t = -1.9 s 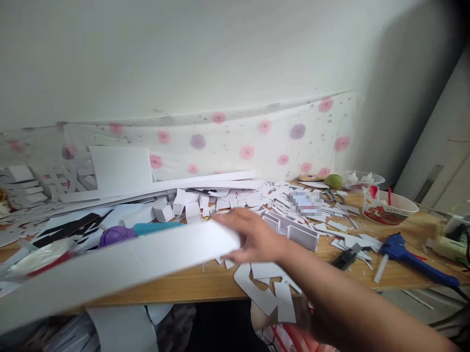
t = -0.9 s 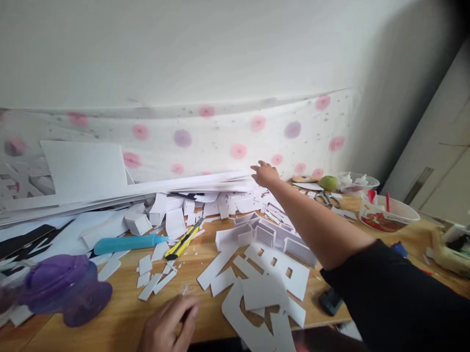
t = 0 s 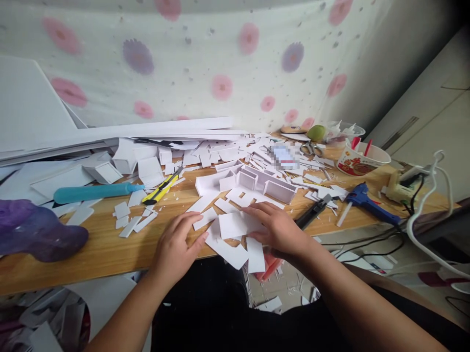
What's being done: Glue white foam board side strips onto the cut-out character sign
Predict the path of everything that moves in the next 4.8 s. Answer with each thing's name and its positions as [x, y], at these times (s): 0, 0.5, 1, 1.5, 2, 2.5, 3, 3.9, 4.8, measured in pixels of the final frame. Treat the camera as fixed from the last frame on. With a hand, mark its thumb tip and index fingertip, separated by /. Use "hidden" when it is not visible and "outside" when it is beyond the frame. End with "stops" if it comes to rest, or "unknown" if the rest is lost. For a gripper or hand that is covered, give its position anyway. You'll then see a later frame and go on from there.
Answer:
small rectangular white foam board piece: [239, 224] [232, 246] [237, 289] [161, 220] [183, 208] [176, 225] [191, 213] [196, 215] [196, 213]
left hand: [203, 230]/[200, 216] [222, 245]/[220, 236] [236, 291]/[244, 267] [168, 225]/[169, 214] [187, 209]/[186, 203] [176, 227]/[178, 216] [188, 222]/[184, 225] stops
right hand: [250, 235]/[241, 211] [264, 251]/[263, 218] [255, 277]/[249, 257] [282, 224]/[278, 219] [264, 243]/[260, 229] [289, 226]/[282, 220] [301, 213]/[299, 209] [301, 215]/[297, 211] [302, 214]/[298, 213]

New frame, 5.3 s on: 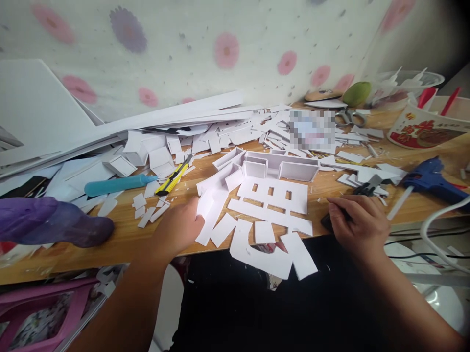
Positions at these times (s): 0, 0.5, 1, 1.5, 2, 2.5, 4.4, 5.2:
small rectangular white foam board piece: [205, 204] [203, 206] [203, 205] [208, 203] [202, 218] [203, 215] [196, 223] [186, 199]
white foam cut-out character sign: [258, 206] [258, 206] [258, 206] [258, 206] [258, 206] [258, 206] [242, 199] [228, 192]
left hand: [196, 213]/[196, 216] [193, 212]/[199, 210] [194, 213]/[201, 212] [193, 214]/[202, 217] [201, 222]/[202, 218] [187, 246]/[194, 231] [172, 234]/[180, 237] [182, 223]/[187, 216]
right hand: [331, 203]/[326, 201] [255, 215]/[238, 203] [207, 211]/[200, 194] [215, 205]/[210, 200] [212, 204]/[205, 194] [212, 204]/[205, 194] [255, 247]/[247, 238] [262, 234]/[256, 233]

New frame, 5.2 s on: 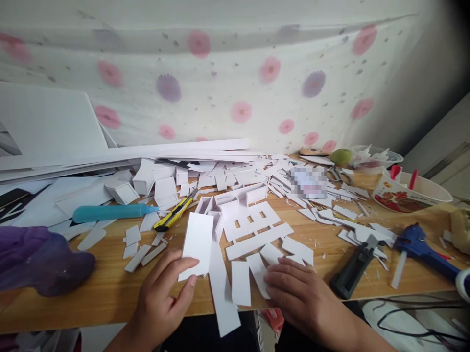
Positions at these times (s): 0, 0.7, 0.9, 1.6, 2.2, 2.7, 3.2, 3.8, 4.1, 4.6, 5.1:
small rectangular white foam board piece: [197, 244] [190, 216] [202, 203] [199, 217] [268, 296] outside [266, 309] [244, 315] [249, 324] [249, 322] [247, 318]
white foam cut-out character sign: [244, 242] [241, 231] [242, 232] [242, 232] [247, 232] stops
blue hot glue gun: [419, 244] [419, 244] [419, 244] [419, 244] [419, 244] [419, 244] [430, 254] [343, 346] [345, 351] [346, 351] outside
left hand: [188, 274]/[196, 266] [187, 248]/[190, 233] [201, 227]/[202, 214] [206, 243]/[206, 228] outside/[286, 336] outside [254, 321]/[254, 314] [236, 332]/[237, 327] [243, 339]/[243, 324] [243, 335]/[244, 324] [241, 334]/[240, 325]
right hand: [278, 300]/[268, 297] [280, 279]/[271, 263] [281, 277]/[272, 265] [289, 262]/[278, 257] [291, 348]/[292, 309] [407, 278]/[398, 255] [423, 269]/[416, 255] outside outside outside outside

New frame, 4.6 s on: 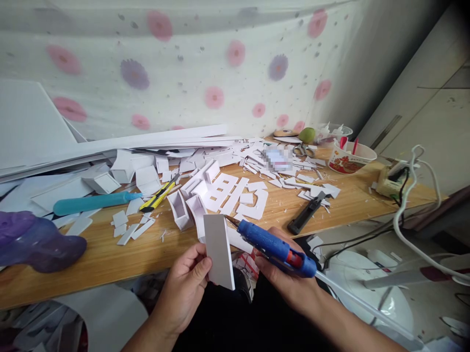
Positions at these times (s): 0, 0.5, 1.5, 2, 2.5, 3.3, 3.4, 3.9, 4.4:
small rectangular white foam board piece: [219, 251] [217, 249] [211, 245] [208, 242] [208, 241] [203, 236] [202, 234] [197, 231] [192, 229]
blue hot glue gun: [276, 248] [275, 251] [273, 264] [273, 270] [274, 270] [273, 271] [272, 271] [272, 275] [272, 280]
left hand: [213, 257]/[216, 254] [211, 256]/[213, 255] [206, 254]/[208, 248] [204, 252]/[205, 247] [203, 252]/[204, 245] [198, 248]/[199, 240] [197, 248]/[198, 239] [194, 245]/[194, 235] [191, 243]/[191, 234]
right hand: [258, 254]/[266, 265] [257, 257]/[269, 270] [253, 266]/[266, 279] [252, 271]/[263, 284] [254, 276]/[259, 285] [253, 276]/[266, 288] [253, 276]/[266, 287] [254, 281]/[268, 290] [257, 282]/[268, 297]

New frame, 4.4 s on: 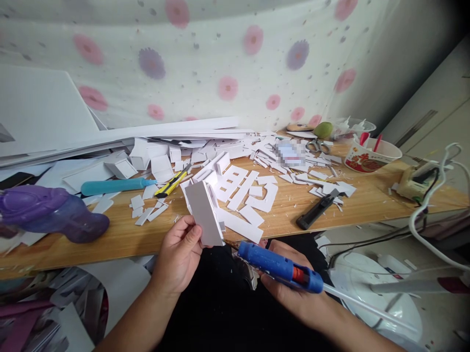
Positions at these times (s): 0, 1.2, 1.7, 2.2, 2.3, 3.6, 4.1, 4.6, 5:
small rectangular white foam board piece: [204, 214] hidden hidden [227, 189] [235, 197] [238, 203] [240, 206] [242, 209] [241, 216]
blue hot glue gun: [279, 267] [294, 255] [377, 196] [370, 192] stops
right hand: [264, 267]/[275, 282] [290, 259]/[288, 251] [380, 207]/[382, 200] [319, 194]/[314, 185] [303, 200]/[297, 185] [262, 213]/[255, 209] unknown

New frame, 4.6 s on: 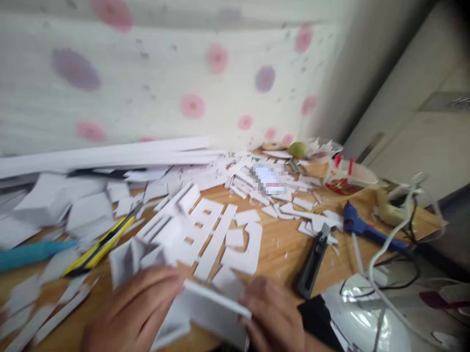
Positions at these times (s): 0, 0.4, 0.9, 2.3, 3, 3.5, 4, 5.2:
small rectangular white foam board piece: [214, 310] [213, 329] [213, 329] [214, 332] [215, 330] [215, 331] [215, 332] [215, 336]
left hand: [172, 292]/[183, 288] [169, 319]/[185, 301] [169, 335]/[186, 319] [178, 323]/[188, 316] [178, 324]/[189, 317] [180, 323]/[192, 316] [179, 325]/[191, 318] [178, 329]/[191, 321]
right hand: [243, 318]/[234, 303] [246, 340]/[235, 330] outside/[233, 343] outside/[236, 351] outside outside outside outside

